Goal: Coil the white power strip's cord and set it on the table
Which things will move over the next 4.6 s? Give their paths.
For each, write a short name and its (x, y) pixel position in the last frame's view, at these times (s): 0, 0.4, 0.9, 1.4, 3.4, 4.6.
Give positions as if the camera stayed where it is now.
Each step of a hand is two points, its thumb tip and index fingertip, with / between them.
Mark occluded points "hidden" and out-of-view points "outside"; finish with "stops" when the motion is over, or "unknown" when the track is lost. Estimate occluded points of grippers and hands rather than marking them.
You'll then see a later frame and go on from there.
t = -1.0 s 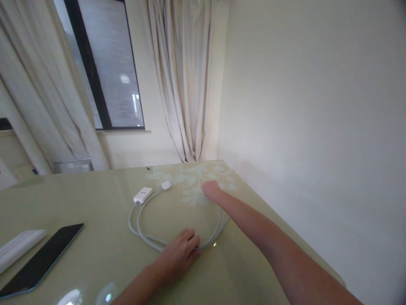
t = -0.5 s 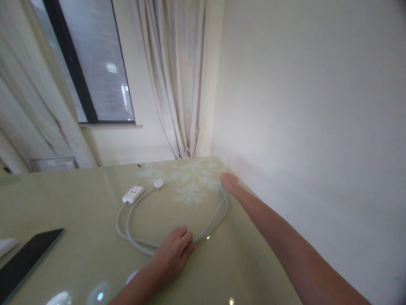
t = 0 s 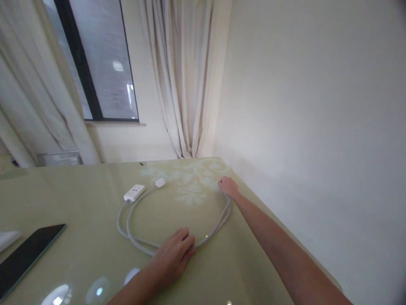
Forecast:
white power strip with cord: (134, 193) (135, 193) (135, 192) (132, 186) (141, 178) (184, 208)
left hand: (194, 248)/(191, 253) (192, 250)/(191, 255) (192, 242)/(192, 244) (197, 231)/(193, 226) (152, 179)/(146, 174) (181, 180)/(180, 183)
right hand: (222, 181)/(221, 183) (220, 181)/(217, 182) (223, 175)/(223, 177) (229, 166)/(225, 173) (225, 156)/(223, 155) (202, 162)/(197, 169)

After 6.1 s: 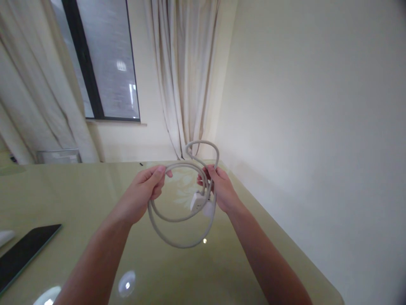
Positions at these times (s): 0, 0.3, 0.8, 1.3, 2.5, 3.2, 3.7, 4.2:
white power strip with cord: (198, 202) (177, 185) (194, 211) (195, 209) (216, 209) (218, 209) (217, 202) (204, 202)
left hand: (167, 166)/(169, 176) (163, 163)/(166, 172) (191, 179)/(188, 195) (196, 185)/(198, 179) (139, 160)/(134, 175) (169, 170)/(165, 182) (171, 173)/(174, 179) (187, 182)/(189, 173)
right hand: (209, 162)/(205, 171) (219, 157)/(218, 164) (208, 163)/(205, 171) (204, 164)/(202, 170) (206, 173)/(207, 179) (203, 175)/(200, 179) (217, 160)/(219, 171) (225, 156)/(225, 174)

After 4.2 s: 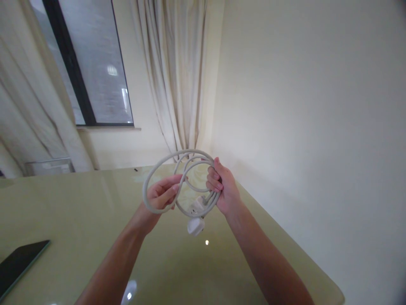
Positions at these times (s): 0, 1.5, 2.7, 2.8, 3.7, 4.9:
white power strip with cord: (198, 206) (199, 217) (208, 219) (207, 220) (207, 215) (210, 201)
left hand: (181, 186)/(183, 176) (171, 174)/(180, 178) (165, 180)/(173, 185) (165, 179)/(172, 189) (188, 207)/(188, 196) (185, 190)/(187, 193)
right hand: (216, 157)/(218, 175) (205, 163)/(209, 164) (192, 175)/(192, 181) (189, 178)/(187, 182) (187, 194)/(183, 185) (198, 183)/(203, 185)

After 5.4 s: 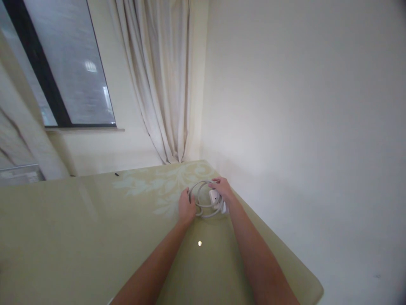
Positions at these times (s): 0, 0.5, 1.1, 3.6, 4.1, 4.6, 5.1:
white power strip with cord: (215, 198) (216, 200) (216, 201) (216, 201) (218, 202) (213, 205) (186, 190)
left hand: (193, 196)/(190, 189) (191, 195)/(189, 190) (182, 218)/(183, 211) (174, 239)/(176, 246) (174, 239)/(176, 247) (173, 242)/(173, 252) (176, 211)/(174, 206)

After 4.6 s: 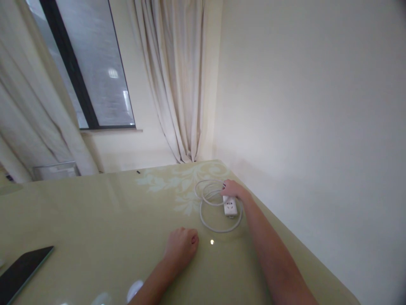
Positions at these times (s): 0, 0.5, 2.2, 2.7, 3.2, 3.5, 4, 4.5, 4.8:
white power strip with cord: (230, 205) (205, 190) (107, 189) (114, 178) (120, 160) (97, 161) (73, 167) (154, 185) (139, 182)
left hand: (191, 238)/(192, 248) (195, 209)/(191, 204) (109, 192)/(110, 180) (132, 180)/(138, 185) (95, 172)/(106, 167) (79, 173)/(90, 164) (99, 171)/(107, 166) (135, 177)/(142, 184) (112, 173)/(120, 181)
right hand: (223, 195)/(223, 191) (203, 171)/(202, 167) unknown

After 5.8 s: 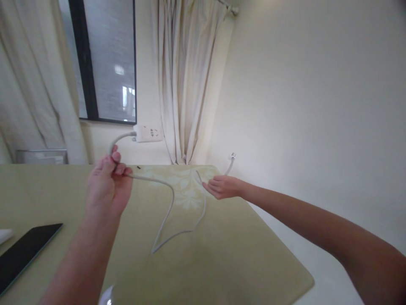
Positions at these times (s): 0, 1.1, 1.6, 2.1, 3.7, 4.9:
white power strip with cord: (148, 133) (196, 157) (187, 119) (190, 150) (192, 154) (211, 154)
left hand: (119, 154)/(112, 155) (194, 149)/(196, 155) (171, 96)/(181, 103) (176, 166)/(179, 178) (182, 166)/(185, 169) (178, 206)/(178, 197)
right hand: (209, 188)/(203, 191) (192, 207)/(184, 206) (188, 209)/(180, 209) (168, 227)/(170, 216) (183, 174)/(177, 170) (216, 156)/(207, 166)

